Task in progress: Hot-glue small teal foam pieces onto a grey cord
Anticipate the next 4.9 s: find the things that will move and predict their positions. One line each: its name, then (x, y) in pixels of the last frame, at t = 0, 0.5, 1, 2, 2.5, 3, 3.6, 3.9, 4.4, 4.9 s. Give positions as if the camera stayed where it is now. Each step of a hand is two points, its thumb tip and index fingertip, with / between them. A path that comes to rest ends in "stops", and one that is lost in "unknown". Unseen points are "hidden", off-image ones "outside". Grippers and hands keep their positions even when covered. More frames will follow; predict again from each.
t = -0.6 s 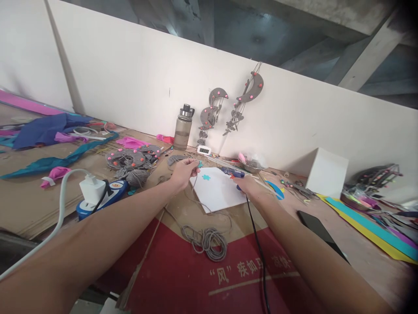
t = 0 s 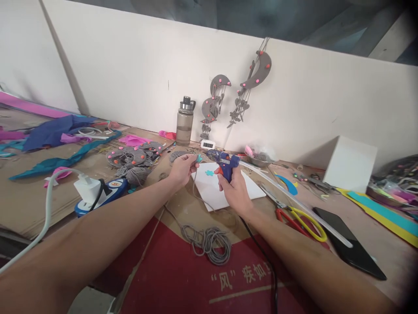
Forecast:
blue hot glue gun: (228, 164) (222, 168) (221, 168) (222, 169) (232, 163) (236, 170) (240, 176) stops
left hand: (200, 156)/(196, 159) (201, 156)/(197, 160) (201, 156)/(197, 161) (201, 156)/(197, 160) (197, 157)/(194, 159) (203, 156)/(202, 158) (202, 153)/(203, 153) (204, 155)/(202, 158) (205, 156)/(204, 159) (207, 158)/(205, 161)
right hand: (220, 175)/(221, 167) (216, 177)/(219, 165) (216, 178)/(219, 167) (216, 179)/(218, 170) (225, 172)/(226, 169) (235, 175)/(243, 179) (204, 158)/(209, 157) (210, 160)/(209, 162) (210, 159)/(211, 164) (211, 160)/(208, 160)

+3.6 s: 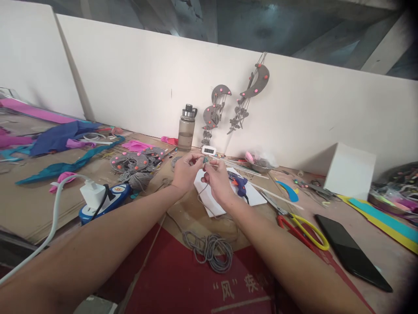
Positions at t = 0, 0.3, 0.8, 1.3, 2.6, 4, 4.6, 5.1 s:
small teal foam star: (206, 160) (205, 163) (206, 164) (207, 165) (200, 176) (205, 174) stops
left hand: (203, 159)/(204, 159) (205, 160)/(203, 164) (206, 162)/(204, 164) (208, 164)/(206, 167) (197, 162)/(192, 172) (206, 167)/(206, 174) (208, 173)/(207, 173) (208, 172)/(207, 173)
right hand: (205, 164)/(209, 162) (211, 165)/(210, 167) (210, 165)/(211, 170) (211, 166)/(209, 165) (204, 175)/(202, 175) (209, 173)/(205, 176) stops

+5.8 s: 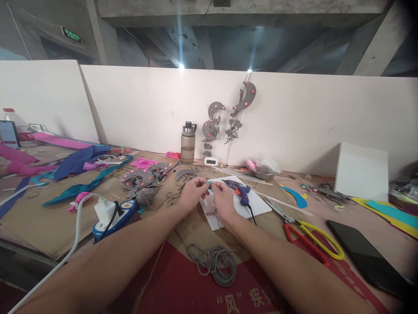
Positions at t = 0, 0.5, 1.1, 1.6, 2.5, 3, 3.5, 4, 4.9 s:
left hand: (211, 183)/(208, 185) (211, 184)/(208, 185) (210, 185)/(209, 186) (209, 182)/(208, 184) (211, 182)/(210, 183) (201, 180)/(202, 181) (199, 178)/(195, 185) (205, 179)/(202, 180) (210, 183)/(208, 183)

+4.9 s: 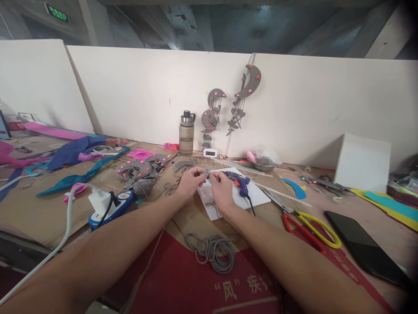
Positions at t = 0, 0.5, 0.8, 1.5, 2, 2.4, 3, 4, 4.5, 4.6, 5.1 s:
blue hot glue gun: (242, 182) (242, 182) (242, 182) (242, 182) (242, 182) (242, 182) (242, 182) (238, 166) (221, 166) (221, 168) (216, 170)
small teal foam star: (208, 175) (206, 174) (207, 173) (207, 173) (198, 171) (195, 168) (194, 168) (198, 172) (196, 169) stops
left hand: (209, 174)/(206, 174) (205, 172)/(203, 172) (206, 174)/(205, 174) (205, 173)/(203, 173) (201, 169)/(197, 171) (197, 167)/(192, 170) (195, 167)/(191, 170) (202, 171)/(198, 172) (198, 167)/(193, 169) stops
right hand: (210, 175)/(209, 176) (210, 176)/(213, 171) (211, 174)/(211, 173) (214, 174)/(213, 177) (207, 177)/(209, 172) (198, 185)/(199, 191) (213, 184)/(224, 191) (237, 174)/(237, 174) (215, 175)/(217, 169) (215, 175)/(216, 170) (212, 179)/(213, 171)

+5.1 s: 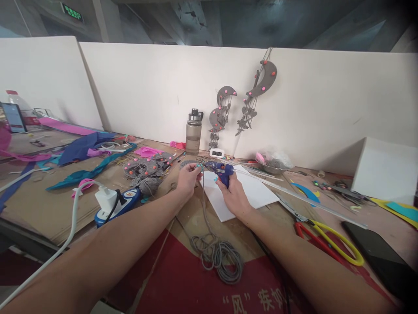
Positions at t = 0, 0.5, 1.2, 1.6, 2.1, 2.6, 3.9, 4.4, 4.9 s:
blue hot glue gun: (224, 171) (224, 172) (224, 172) (224, 172) (223, 172) (223, 173) (244, 172) (249, 177) (255, 183)
small teal foam star: (201, 167) (201, 168) (201, 167) (201, 168) (201, 168) (201, 168) (208, 169) (214, 167) (220, 172)
left hand: (203, 166)/(199, 168) (204, 166)/(200, 168) (203, 167)/(200, 168) (204, 167)/(200, 168) (204, 167)/(200, 168) (204, 167)/(200, 168) (208, 168)/(205, 169) (214, 169)/(211, 168) (222, 174)/(217, 173)
right hand: (220, 180)/(221, 172) (220, 181)/(222, 172) (220, 181)/(221, 172) (220, 181)/(221, 172) (220, 181)/(221, 173) (220, 182)/(221, 172) (240, 175)/(243, 181) (231, 169)/(233, 168) unknown

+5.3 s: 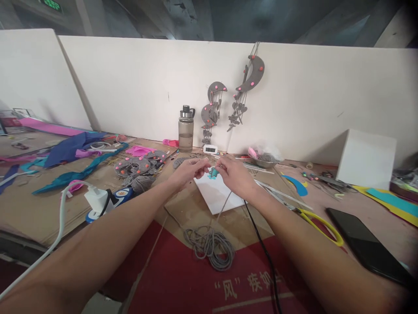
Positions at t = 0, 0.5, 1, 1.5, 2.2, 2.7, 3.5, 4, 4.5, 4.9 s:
small teal foam star: (214, 172) (212, 177) (210, 165) (210, 164) (208, 163) (208, 163) stops
left hand: (208, 160)/(211, 169) (213, 173)/(209, 175) (210, 165)/(205, 164) (212, 166)/(207, 166) (211, 167)/(204, 165) (214, 168)/(206, 167) (216, 170)/(215, 170) (216, 171)/(214, 173) (212, 171)/(210, 173) (212, 170)/(212, 173)

